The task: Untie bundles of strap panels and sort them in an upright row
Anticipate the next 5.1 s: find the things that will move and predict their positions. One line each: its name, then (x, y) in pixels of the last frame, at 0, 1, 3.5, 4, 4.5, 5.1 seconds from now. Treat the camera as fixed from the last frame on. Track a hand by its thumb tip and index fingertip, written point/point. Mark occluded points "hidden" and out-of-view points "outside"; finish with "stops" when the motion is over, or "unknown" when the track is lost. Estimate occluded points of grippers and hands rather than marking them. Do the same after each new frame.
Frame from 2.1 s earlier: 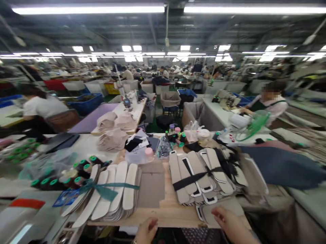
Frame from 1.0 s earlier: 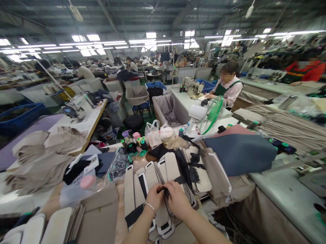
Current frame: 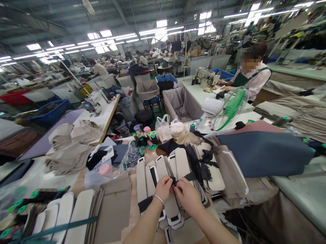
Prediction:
black fabric tie: (173, 182) (174, 198) (171, 198) stops
left hand: (174, 177)/(173, 186) (167, 214)/(165, 206) unknown
right hand: (177, 187)/(179, 192) (189, 190)/(187, 190) (241, 216)/(242, 215) (258, 215)/(254, 214) unknown

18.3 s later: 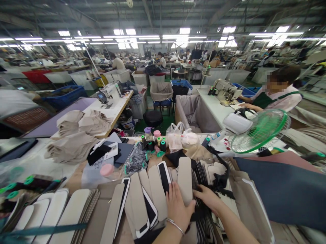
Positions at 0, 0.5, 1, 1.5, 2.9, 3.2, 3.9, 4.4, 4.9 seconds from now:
stack of beige strap panels: (190, 183) (191, 185) (184, 190) (183, 196) (64, 240) (62, 227) (67, 223) stops
beige strap panel: (114, 211) (114, 211) (114, 211) (114, 211) (114, 211) (102, 213) (83, 225) (77, 226) hidden
black strap panel with white edging: (164, 178) (164, 178) (164, 178) (164, 178) (164, 178) (164, 178) (145, 185) (123, 210) (120, 209)
black strap panel with white edging: (149, 207) (149, 207) (149, 207) (149, 207) (149, 207) (149, 207) (149, 207) (115, 220) hidden
left hand: (190, 204)/(176, 184) (193, 208)/(175, 185) (181, 194)/(178, 187) (186, 211)/(175, 187) (59, 239)/(58, 227) outside/(56, 227) outside/(55, 225) outside/(55, 226) (68, 242)/(54, 227)
right hand: (194, 191)/(195, 187) (192, 191)/(191, 188) (183, 196)/(187, 185) (184, 200)/(189, 186) (58, 234)/(76, 224) (56, 238)/(71, 225) (115, 197)/(126, 187) (86, 210)/(99, 204) (73, 235)/(82, 226)

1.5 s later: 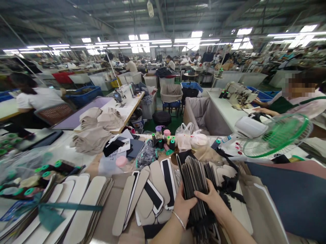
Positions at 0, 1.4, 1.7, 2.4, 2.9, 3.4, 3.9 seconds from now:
stack of beige strap panels: (195, 187) (89, 213) (89, 202) (91, 200) (91, 201) stops
beige strap panel: (123, 203) (123, 203) (117, 198) (104, 203) (100, 203) hidden hidden
black strap panel with white edging: (169, 182) (169, 182) (169, 182) (154, 179) (133, 199) (130, 198) (131, 208)
black strap panel with white edging: (153, 195) (153, 195) (153, 195) (153, 195) (126, 207) hidden hidden
left hand: (199, 198)/(187, 179) (86, 212)/(84, 203) (90, 220)/(83, 201) (89, 219)/(83, 200) (87, 220)/(82, 200) (92, 215)/(82, 201) (96, 218)/(88, 200)
right hand: (196, 190)/(200, 179) (86, 206)/(98, 202) (86, 209)/(96, 201) (130, 183)/(139, 177) (106, 191)/(116, 189) (97, 210)/(103, 205) (113, 199)/(117, 197)

